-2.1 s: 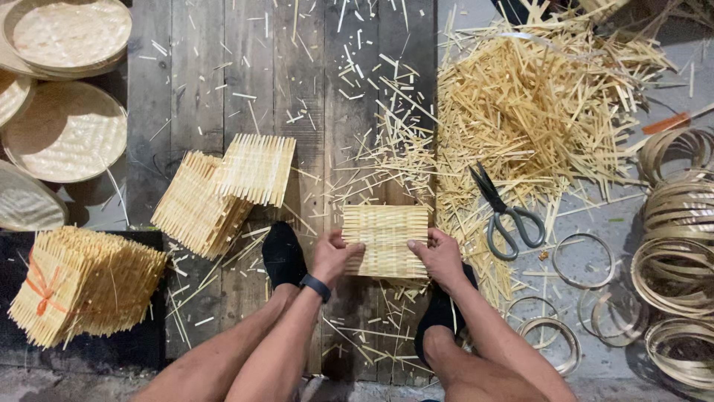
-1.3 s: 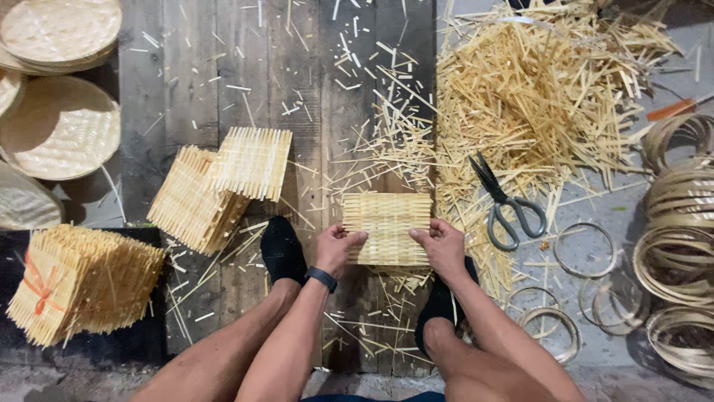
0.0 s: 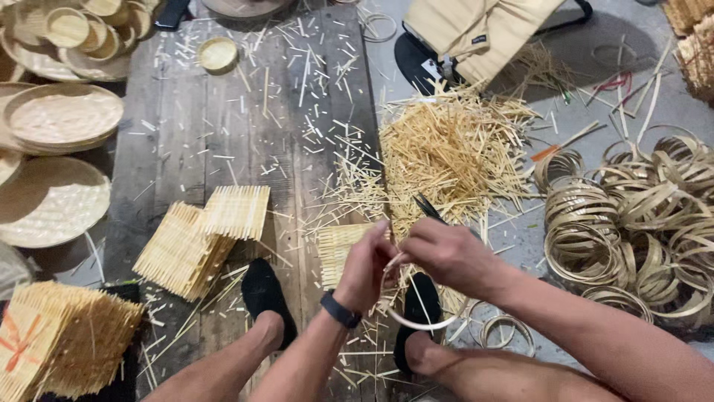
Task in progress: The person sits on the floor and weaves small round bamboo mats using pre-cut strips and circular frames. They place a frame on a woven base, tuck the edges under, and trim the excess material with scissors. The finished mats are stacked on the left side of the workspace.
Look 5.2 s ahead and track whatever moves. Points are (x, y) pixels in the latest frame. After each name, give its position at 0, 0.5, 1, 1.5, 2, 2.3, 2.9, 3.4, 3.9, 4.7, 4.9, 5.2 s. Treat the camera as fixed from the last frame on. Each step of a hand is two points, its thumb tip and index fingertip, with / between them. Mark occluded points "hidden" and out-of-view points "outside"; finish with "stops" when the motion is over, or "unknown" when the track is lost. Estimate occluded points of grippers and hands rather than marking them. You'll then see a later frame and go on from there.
woven bamboo mat: (344, 252) (344, 252) (344, 252) (344, 252) (344, 252) (344, 252) (344, 252) (344, 252) (344, 252) (363, 242) (363, 242) (364, 250)
thin bamboo ring: (424, 293) (378, 301) (357, 267) (362, 259) (358, 255) (356, 258) (358, 255) (359, 255) (357, 259) (364, 257) stops
left hand: (382, 222)/(395, 252) (330, 234)/(341, 269) (339, 232)/(342, 241) (343, 230)/(339, 245) (332, 227)/(336, 239) (332, 251)/(329, 248) (335, 253)/(331, 252) (335, 255)/(331, 249) (335, 260)/(331, 255) (359, 234)/(360, 235) (362, 236)/(359, 240) (361, 239)/(356, 248)
right hand: (403, 265)/(410, 251) (345, 268)/(345, 256) (376, 229)/(375, 250) (386, 224)/(385, 249) (378, 241)/(379, 244) (376, 249)/(381, 247) (380, 250)/(384, 247) (380, 249)/(384, 247) (377, 251)/(382, 248) (361, 277)/(360, 292) (374, 244)/(379, 248) (375, 247)/(384, 260)

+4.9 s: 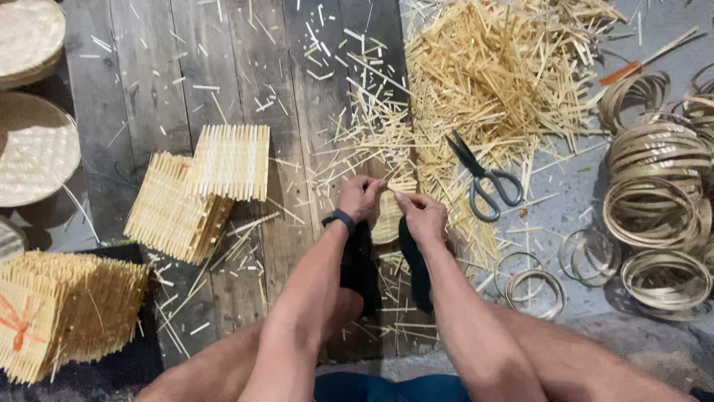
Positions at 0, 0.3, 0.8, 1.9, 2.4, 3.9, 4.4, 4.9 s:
woven bamboo mat: (389, 208) (389, 213) (386, 192) (381, 194) (383, 197) (381, 195) (384, 201) (386, 201)
thin bamboo ring: (388, 210) (387, 214) (380, 188) (377, 199) (379, 203) (377, 205) stops
large dark scissors: (482, 174) (482, 174) (482, 174) (439, 203) (431, 197) stops
small brown wooden block: hidden hidden (368, 178) (378, 198) (383, 202) (378, 206) (382, 211) (383, 210)
left hand: (381, 182)/(377, 185) (380, 184)/(374, 194) (371, 209)/(378, 196) (385, 216)/(371, 188) (383, 219)/(380, 191) (379, 232)/(383, 199) (373, 229)/(382, 200) (385, 226)/(373, 200)
right hand: (398, 195)/(403, 198) (397, 195)/(407, 209) (542, 157)/(559, 153) (445, 220)/(456, 199) (440, 204)/(453, 193) (439, 209)/(457, 199) (440, 215)/(457, 198) (441, 209)/(459, 194)

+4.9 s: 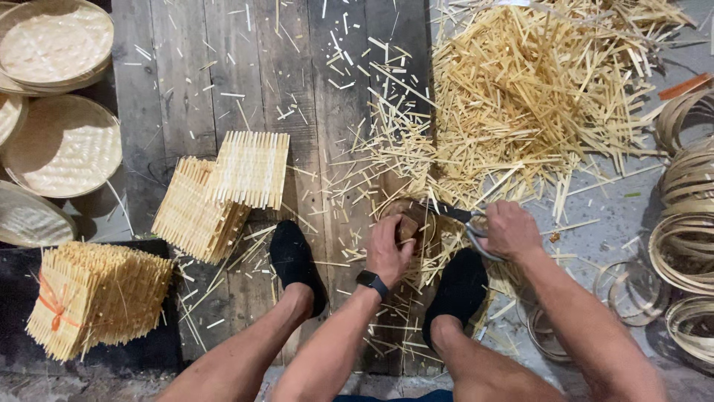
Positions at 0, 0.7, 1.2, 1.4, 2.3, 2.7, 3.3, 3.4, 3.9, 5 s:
woven bamboo mat: (406, 224) (411, 224) (408, 227) (410, 229) (413, 238) (417, 228) (424, 214) (431, 217) (390, 236) outside
thin bamboo ring: (406, 224) (411, 225) (408, 229) (410, 229) (413, 238) (417, 228) (424, 214) (431, 217) (390, 236) outside
large dark scissors: (466, 218) (463, 215) (462, 220) (465, 219) (535, 183) stops
small brown wooden block: (407, 227) (411, 229) (412, 232) (414, 233) (416, 245) (414, 216) (433, 219) (438, 219) (452, 228) (419, 213)
woven bamboo mat: (250, 170) (250, 170) (250, 170) (250, 170) (250, 170) (250, 170) (250, 170) (250, 170) (250, 170) (328, 144)
left hand: (409, 243)/(398, 215) (404, 242)/(411, 217) (403, 244)/(417, 221) (406, 244)/(419, 222) (401, 220)/(401, 214) (387, 219)/(396, 218) (404, 215)/(405, 208) (414, 204)/(412, 196) (375, 211)/(368, 215) (320, 176)/(324, 155)
right hand: (472, 229)/(495, 214) (478, 228)/(492, 226) (486, 226)/(493, 219) (484, 226)/(494, 217) (433, 230)/(437, 224) (438, 228)/(441, 237) (440, 216)/(442, 222) (425, 226)/(438, 218) (446, 230)/(448, 227) (423, 227)/(435, 206)

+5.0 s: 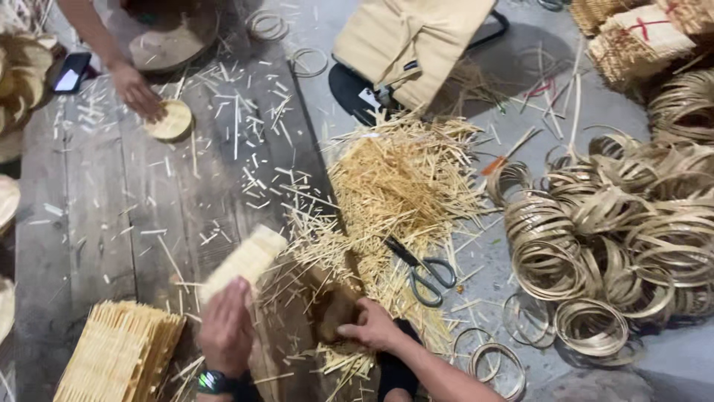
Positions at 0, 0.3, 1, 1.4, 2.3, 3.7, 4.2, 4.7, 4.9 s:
woven bamboo mat: (243, 266) (318, 297) (322, 318) (327, 315) (333, 312) stops
small bunch of bamboo rings: (494, 369) (494, 369) (494, 369) (494, 369) (492, 306) (459, 276) (441, 275) (478, 271) (481, 277)
left hand: (240, 299)/(242, 279) (311, 338)/(314, 321) (305, 331)/(295, 323) (307, 329)/(301, 323) (280, 308)/(259, 302) (455, 309)/(435, 273) (441, 296)/(437, 289) (420, 286)/(426, 285) (418, 289)/(423, 284)
right hand: (343, 327)/(351, 306) (351, 311)/(345, 299) (350, 316)/(352, 310) (354, 315)/(355, 310) (507, 295)/(509, 295) (476, 279)/(467, 278) (448, 311)/(450, 298) (463, 289)/(479, 271) (435, 302)/(435, 298)

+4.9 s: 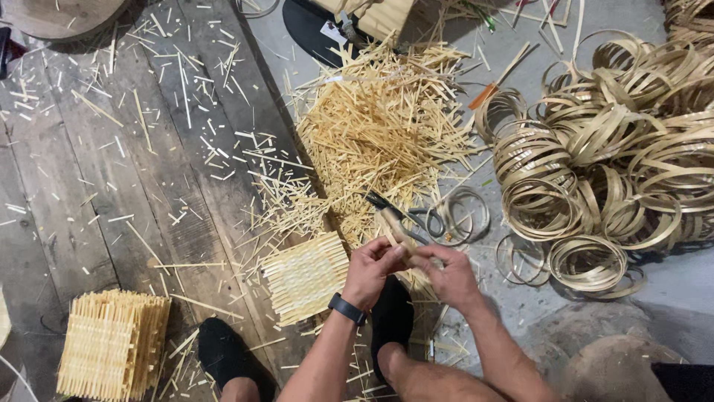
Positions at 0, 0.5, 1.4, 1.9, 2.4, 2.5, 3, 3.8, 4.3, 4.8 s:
thin bamboo ring: (397, 239) (348, 248) (345, 392) (316, 346) (307, 319) (308, 319) (325, 293) (323, 272) (331, 273) (327, 264)
left hand: (397, 247)/(402, 240) (306, 239)/(316, 244) (262, 288)/(296, 350) (253, 288)/(279, 315) (272, 283)/(278, 298) (277, 281)/(277, 298) (286, 280)/(285, 277) (301, 274)/(295, 270) (305, 274)/(298, 273) (303, 264)/(297, 264)
right hand: (416, 259)/(417, 254) (407, 264)/(410, 241) (300, 371)/(287, 357) (272, 321)/(274, 307) (314, 271)/(326, 293) (312, 272)/(332, 289) (340, 266)/(346, 263) (342, 259)/(345, 253) (349, 260)/(352, 255) (348, 251)/(350, 244)

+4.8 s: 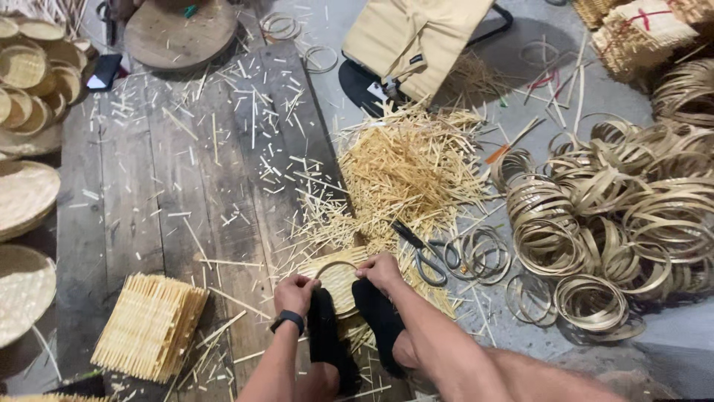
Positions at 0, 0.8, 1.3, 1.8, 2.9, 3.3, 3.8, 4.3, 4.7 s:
large dark scissors: (422, 247) (422, 247) (422, 247) (422, 247) (422, 247) (408, 243) (412, 254) (414, 285) (381, 277)
small brown wooden block: hidden hidden hidden hidden (332, 253) (332, 291) (337, 278) (338, 279) (342, 280)
woven bamboo mat: (338, 280) (350, 258) (350, 257) (353, 257) (364, 255) (352, 263) (345, 239) (337, 247) (337, 245)
thin bamboo ring: (338, 285) (345, 270) (343, 272) (342, 277) (337, 256) (329, 287) (334, 277) (338, 279) (340, 278)
left hand: (316, 282)/(310, 283) (336, 248)/(335, 247) (333, 248)/(330, 250) (331, 254)/(327, 252) (331, 277)/(334, 268) (337, 307)/(322, 280) (340, 293)/(337, 264) (333, 299)/(340, 269) (349, 290)/(333, 271)
right hand: (358, 275)/(360, 269) (343, 297)/(345, 312) (354, 257)/(358, 264) (335, 240)/(347, 240) (432, 220)/(435, 217) (406, 272)/(414, 254) (419, 274)/(429, 257) (418, 306)/(422, 298) (393, 284)/(402, 272)

